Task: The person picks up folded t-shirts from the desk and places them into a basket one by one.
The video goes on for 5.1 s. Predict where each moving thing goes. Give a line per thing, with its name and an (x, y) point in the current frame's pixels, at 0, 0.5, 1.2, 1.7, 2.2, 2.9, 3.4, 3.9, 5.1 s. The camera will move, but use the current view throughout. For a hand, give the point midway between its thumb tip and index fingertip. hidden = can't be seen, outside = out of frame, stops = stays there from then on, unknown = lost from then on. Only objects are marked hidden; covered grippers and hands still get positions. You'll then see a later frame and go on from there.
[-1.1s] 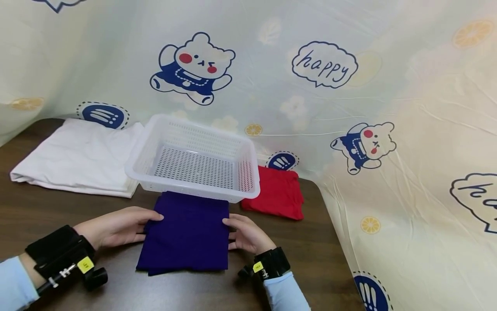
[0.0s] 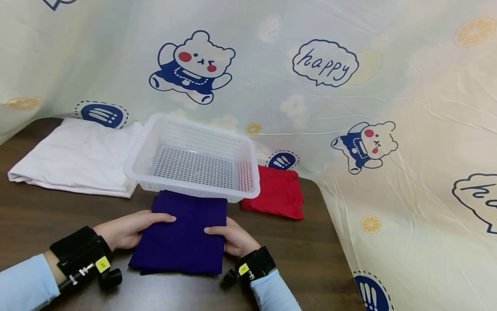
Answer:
folded purple t-shirt: (182, 233) (184, 231) (184, 232) (184, 233) (185, 230) (187, 229) (189, 228) (188, 221) (200, 188)
right hand: (195, 225) (198, 225) (200, 223) (201, 222) (205, 218) (211, 215) (215, 215) (217, 210) (225, 187)

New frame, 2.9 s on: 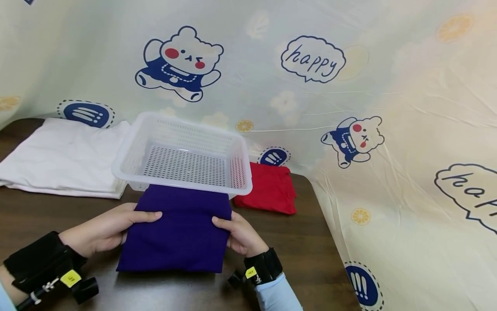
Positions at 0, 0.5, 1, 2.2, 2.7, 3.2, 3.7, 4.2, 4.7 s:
folded purple t-shirt: (179, 228) (180, 227) (180, 220) (191, 187) (195, 174) (195, 165) (194, 152) (196, 142) (198, 139)
right hand: (203, 214) (207, 213) (208, 208) (216, 185) (215, 173) (215, 164) (214, 153) (214, 143) (216, 140)

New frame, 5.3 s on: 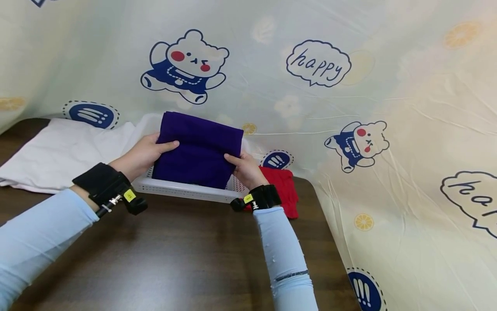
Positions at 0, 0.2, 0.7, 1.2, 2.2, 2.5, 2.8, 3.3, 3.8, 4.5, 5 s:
folded purple t-shirt: (197, 149) (196, 154) (196, 157) (193, 161) (192, 162) (192, 161) (192, 162) (191, 167) stops
left hand: (170, 137) (169, 143) (167, 149) (159, 154) (155, 154) (155, 152) (155, 151) (157, 155) (158, 159) (159, 162) (163, 160)
right hand: (217, 152) (215, 156) (213, 162) (211, 165) (215, 163) (216, 163) (216, 163) (215, 164) (215, 167) (228, 158) (239, 162)

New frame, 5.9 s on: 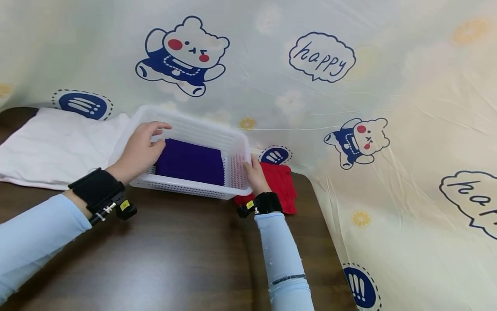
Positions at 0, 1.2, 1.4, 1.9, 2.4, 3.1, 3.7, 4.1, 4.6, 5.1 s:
folded white t-shirt: (57, 148) (57, 148) (57, 148) (60, 152) (60, 152) (59, 157) (58, 165) (55, 172) (52, 181) (55, 195)
left hand: (157, 133) (101, 128) (102, 142) (100, 144) (103, 144) (105, 146) (100, 150) (100, 157) (98, 165) unknown

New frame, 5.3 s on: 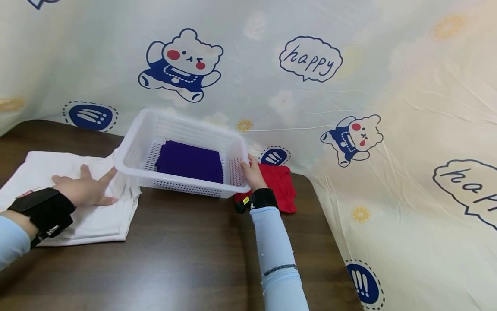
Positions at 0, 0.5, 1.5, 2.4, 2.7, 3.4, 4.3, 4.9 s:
folded white t-shirt: (67, 197) (66, 213) (81, 237) (112, 238) (118, 237) (139, 236) (159, 235) (169, 236)
left hand: (107, 185) (108, 199) (119, 226) (147, 227) (152, 226) (168, 224) (185, 222) (194, 223)

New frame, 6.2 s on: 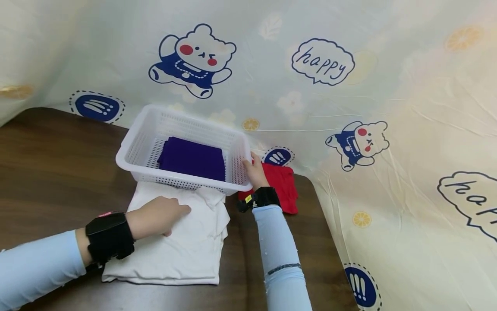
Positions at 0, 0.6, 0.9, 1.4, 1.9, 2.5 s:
left hand: (166, 226) (151, 228) (143, 224) (134, 214) (130, 196) (128, 195)
right hand: (239, 155) (242, 157) (243, 166) (236, 179) (225, 195) (219, 205)

